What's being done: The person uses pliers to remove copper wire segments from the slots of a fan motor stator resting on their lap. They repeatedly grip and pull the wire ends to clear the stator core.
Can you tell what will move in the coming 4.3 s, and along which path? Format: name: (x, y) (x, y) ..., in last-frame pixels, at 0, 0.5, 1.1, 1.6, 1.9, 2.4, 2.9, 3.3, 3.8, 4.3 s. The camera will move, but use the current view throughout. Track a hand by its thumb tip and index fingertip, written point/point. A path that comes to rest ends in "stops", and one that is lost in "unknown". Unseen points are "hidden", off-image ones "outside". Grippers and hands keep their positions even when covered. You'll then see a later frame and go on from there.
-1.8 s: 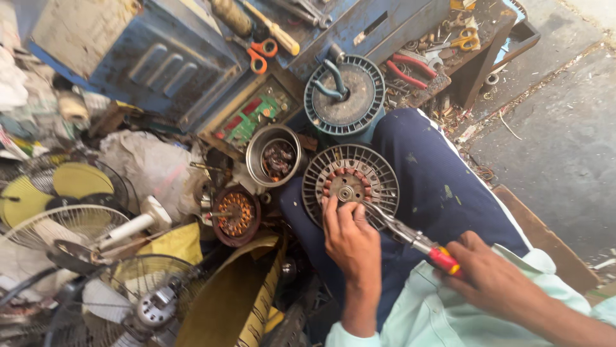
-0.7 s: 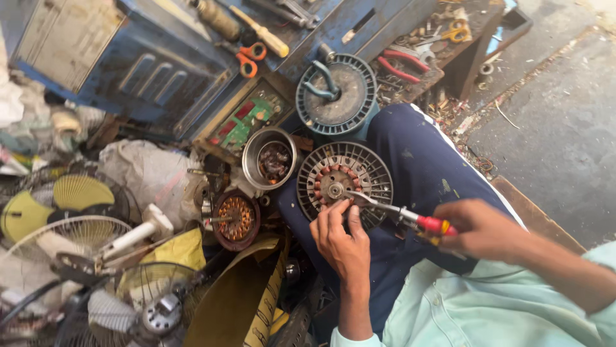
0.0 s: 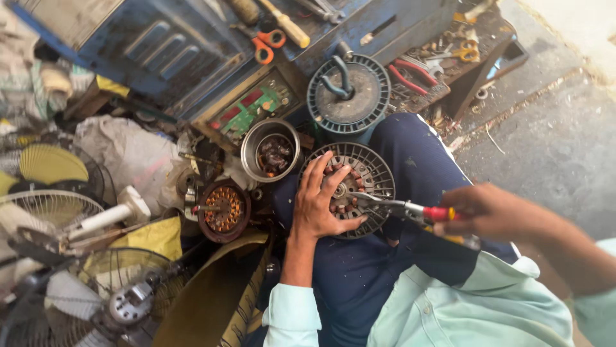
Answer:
locking pliers with red and yellow handles: (409, 209) (412, 211) (407, 203) (412, 209) (418, 210) (381, 184) (415, 217) (404, 216) (376, 196) (406, 216)
left hand: (363, 216)/(346, 167) (362, 212)/(342, 166) (363, 209)/(339, 164) (363, 208)/(340, 164) (361, 213)/(343, 166) (361, 212)/(358, 176) (361, 211)/(351, 166) (359, 207)/(349, 165) (357, 207)/(344, 168) (362, 214)/(347, 170)
right hand: (431, 230)/(436, 222) (423, 227)/(437, 206) (418, 226)/(451, 223) (448, 256)/(442, 247) (443, 211)/(442, 234) (396, 191)/(432, 189) (433, 250)/(448, 229) (415, 236)/(436, 243) (395, 217)/(429, 222) (424, 240)/(432, 221)

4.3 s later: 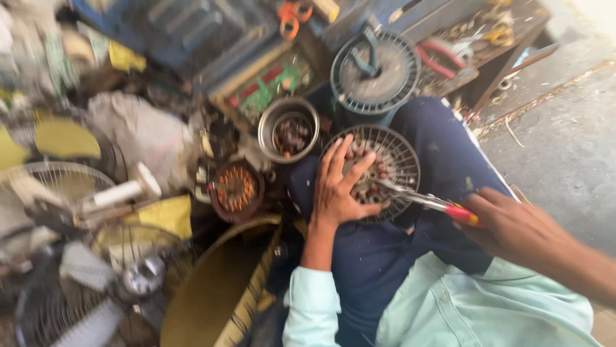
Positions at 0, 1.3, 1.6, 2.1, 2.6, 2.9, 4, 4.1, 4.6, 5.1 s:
locking pliers with red and yellow handles: (433, 202) (453, 197) (456, 198) (463, 217) (452, 219) (451, 214) (431, 217) (425, 215) (432, 201) (437, 179)
left hand: (385, 201)/(371, 154) (372, 197)/(368, 190) (380, 197)/(373, 189) (401, 196)/(371, 165) (392, 197)/(371, 162) (395, 196)/(371, 162) (357, 158)/(360, 144) (352, 155)/(355, 141) (347, 156)/(351, 141) (349, 163)/(354, 149)
right hand: (452, 227)/(461, 208) (466, 230)/(468, 210) (472, 230)/(473, 210) (498, 255)/(509, 245) (484, 251)/(505, 251) (482, 248)/(506, 249) (458, 251)/(456, 231) (448, 248)/(449, 230) (459, 221)/(459, 203) (470, 179)/(460, 166)

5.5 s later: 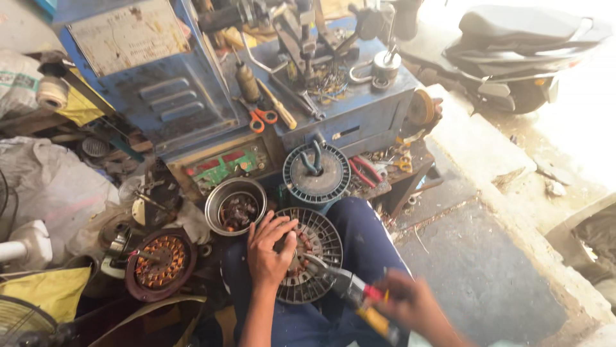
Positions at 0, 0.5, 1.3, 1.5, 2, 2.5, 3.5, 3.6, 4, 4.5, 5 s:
locking pliers with red and yellow handles: (352, 288) (355, 278) (351, 284) (352, 289) (356, 284) (346, 281) (362, 268) (361, 268) (364, 259) (379, 287) (364, 284)
left hand: (292, 235)/(294, 222) (292, 234)/(298, 221) (291, 239)/(297, 224) (293, 239)/(300, 225) (294, 234)/(299, 219) (300, 291)/(311, 228) (310, 273)/(314, 218) (310, 273)/(314, 218) (311, 268)/(314, 213) stops
right hand: (371, 304)/(375, 295) (383, 281)/(383, 272) (376, 297)/(381, 287) (368, 309)/(377, 302) (375, 299)/(380, 293) (366, 290)/(373, 288) (367, 293)/(389, 297) (366, 293)/(392, 299) (373, 291)/(388, 289) (391, 311)/(403, 303) (385, 310)/(372, 288)

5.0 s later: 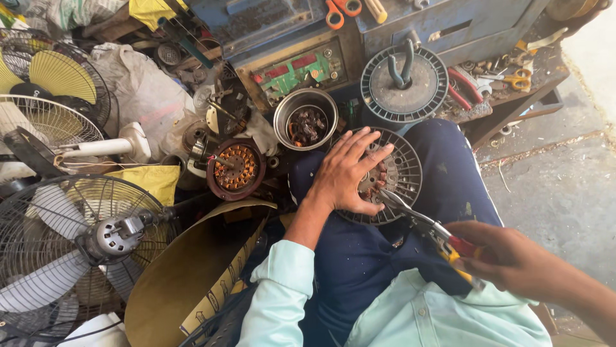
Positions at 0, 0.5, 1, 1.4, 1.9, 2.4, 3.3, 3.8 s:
locking pliers with red and yellow handles: (435, 230) (440, 226) (436, 212) (438, 188) (432, 211) (437, 182) (432, 203) (435, 204)
right hand: (457, 263)/(444, 236) (485, 256)/(468, 233) (470, 233)/(459, 217) (478, 191)/(464, 180) (462, 229)/(456, 214) (479, 174)/(468, 167) (455, 228)/(466, 227) (446, 233)/(472, 236)

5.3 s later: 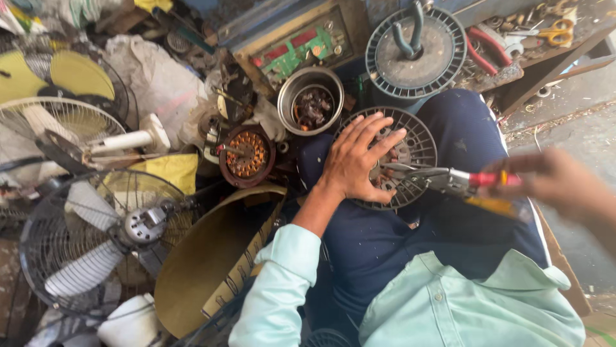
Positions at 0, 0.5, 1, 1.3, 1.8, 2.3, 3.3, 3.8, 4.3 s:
locking pliers with red and yellow handles: (450, 180) (443, 193) (448, 190) (451, 225) (449, 216) (445, 199) (448, 181) (447, 186) (444, 184)
right hand: (490, 188)/(482, 177) (450, 217)/(475, 235) (460, 220)/(480, 220) (462, 258)/(477, 247) (478, 255)/(469, 227) (477, 226)/(469, 208) (482, 194)/(477, 177) (465, 191)/(495, 217) (455, 193)/(487, 217)

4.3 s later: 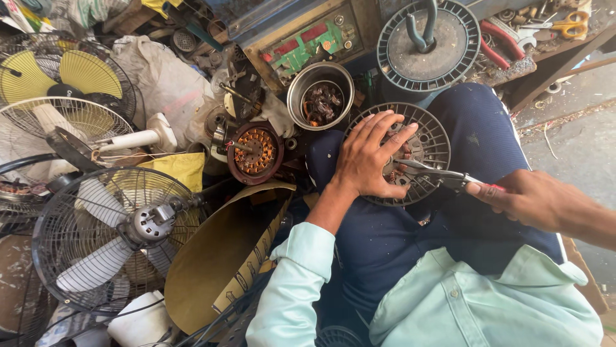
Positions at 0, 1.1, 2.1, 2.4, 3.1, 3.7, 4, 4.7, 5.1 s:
locking pliers with red and yellow handles: (459, 180) (448, 213) (452, 217) (471, 233) (456, 232) (449, 219) (452, 216) (440, 212) (460, 193)
copper-wound fan stator on round grey grille: (395, 155) (392, 152) (392, 160) (395, 166) (387, 161) (397, 159) (395, 161) (391, 156) (392, 168)
left hand: (405, 183)/(416, 124) (399, 176)/(401, 134) (383, 140)/(396, 126) (381, 168)/(384, 157) (397, 183)/(391, 176) (398, 188)/(397, 178) (399, 206)/(395, 160) (403, 187)/(405, 132) (420, 189)/(398, 135)
right hand: (472, 189)/(505, 213) (468, 250)/(467, 213) (473, 250)/(477, 223) (491, 269)/(493, 247) (471, 269)/(479, 249) (463, 246)/(469, 248) (466, 246)/(477, 246) (446, 240)/(455, 231) (477, 220)/(493, 227)

